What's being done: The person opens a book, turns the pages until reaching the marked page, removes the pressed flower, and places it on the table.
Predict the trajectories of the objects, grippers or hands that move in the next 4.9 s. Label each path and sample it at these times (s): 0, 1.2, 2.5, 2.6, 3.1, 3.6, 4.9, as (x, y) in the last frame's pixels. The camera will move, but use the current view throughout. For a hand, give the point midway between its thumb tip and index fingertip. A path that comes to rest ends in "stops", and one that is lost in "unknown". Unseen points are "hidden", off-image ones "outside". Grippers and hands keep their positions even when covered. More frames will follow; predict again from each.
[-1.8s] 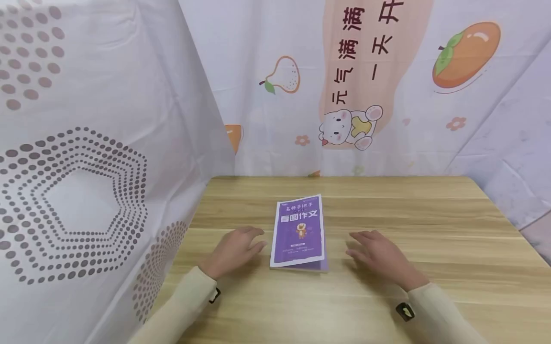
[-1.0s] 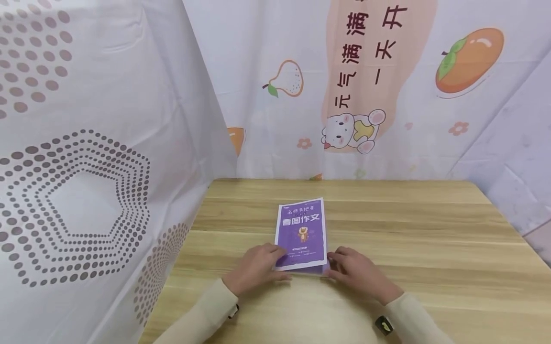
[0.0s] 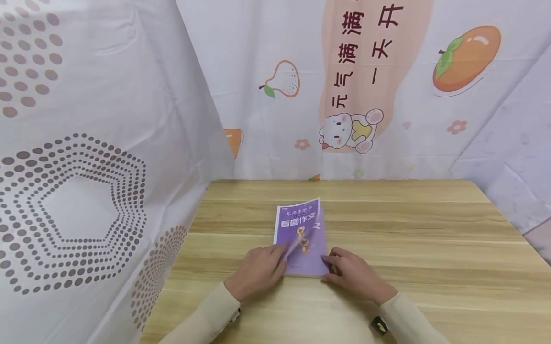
purple paperback book: (300, 240) (293, 240) (290, 241) stops
left hand: (284, 254) (272, 255) (281, 271) (281, 270) (281, 271) (279, 263) (269, 249)
right hand: (322, 271) (321, 272) (323, 274) (322, 271) (321, 263) (317, 255) (321, 274)

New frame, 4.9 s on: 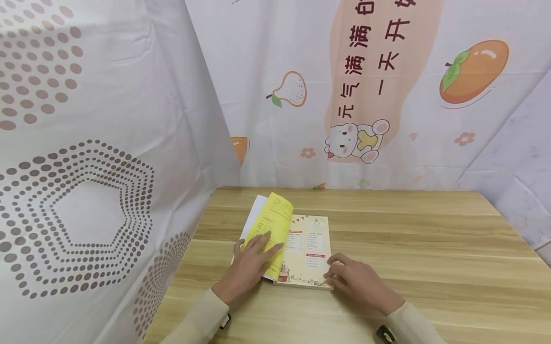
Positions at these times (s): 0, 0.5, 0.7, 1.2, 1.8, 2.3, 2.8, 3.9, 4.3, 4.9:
left hand: (274, 257) (275, 266) (277, 269) (287, 282) (286, 268) (272, 247) (274, 245) (284, 281) (285, 284) (283, 274)
right hand: (326, 284) (326, 286) (326, 284) (327, 278) (328, 263) (323, 282) (323, 284) (325, 278) (325, 277) (331, 268)

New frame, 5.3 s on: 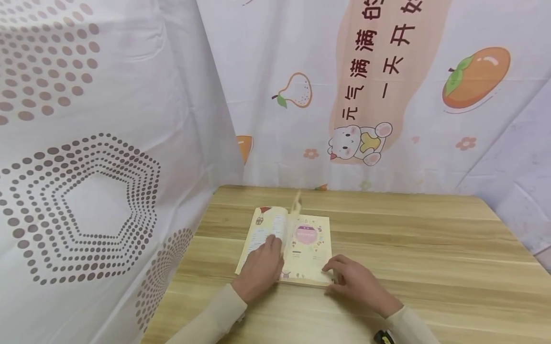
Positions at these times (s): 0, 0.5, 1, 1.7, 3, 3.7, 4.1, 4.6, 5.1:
left hand: (277, 252) (267, 247) (273, 255) (287, 284) (276, 238) (282, 268) (290, 279) (286, 263) (277, 243)

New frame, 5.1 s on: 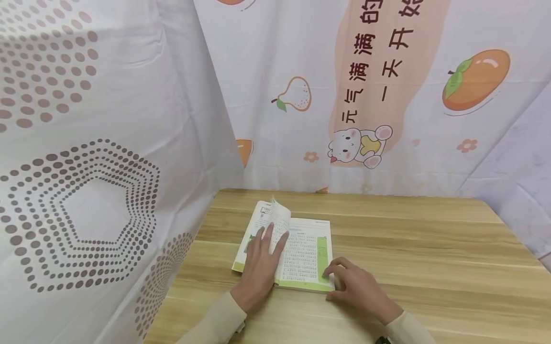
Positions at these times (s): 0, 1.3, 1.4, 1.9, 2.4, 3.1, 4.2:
left hand: (277, 247) (290, 285) (290, 283) (284, 260) (277, 248) (278, 265) (290, 279)
right hand: (324, 290) (327, 282) (328, 280) (330, 282) (325, 290) (328, 289) (327, 275)

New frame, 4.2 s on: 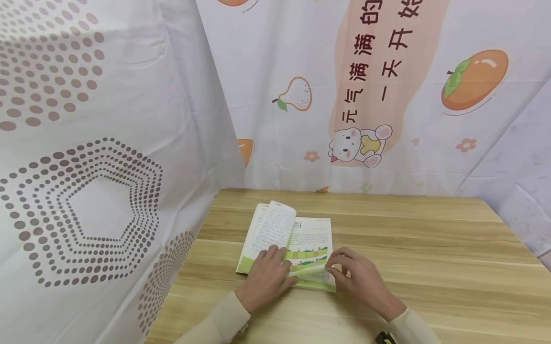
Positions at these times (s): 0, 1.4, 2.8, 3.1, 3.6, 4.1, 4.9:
left hand: (290, 277) (277, 258) (291, 282) (290, 277) (287, 266) (278, 242) (282, 263)
right hand: (327, 273) (326, 289) (329, 282) (329, 270) (325, 279) (325, 288) (324, 289)

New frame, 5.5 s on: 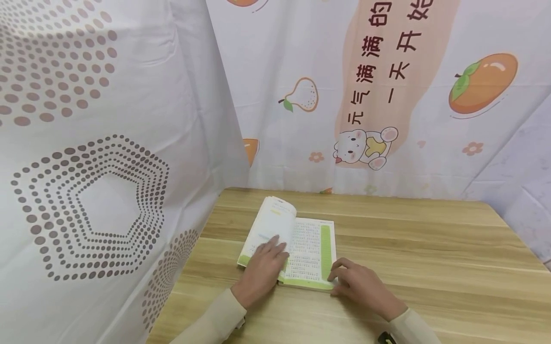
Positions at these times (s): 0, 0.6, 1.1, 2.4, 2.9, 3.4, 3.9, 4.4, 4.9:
left hand: (280, 264) (297, 285) (290, 258) (283, 269) (294, 284) (291, 274) (279, 254) (281, 250) (286, 265)
right hand: (329, 291) (330, 277) (333, 283) (331, 289) (332, 286) (333, 270) (330, 284) (328, 286) (331, 288)

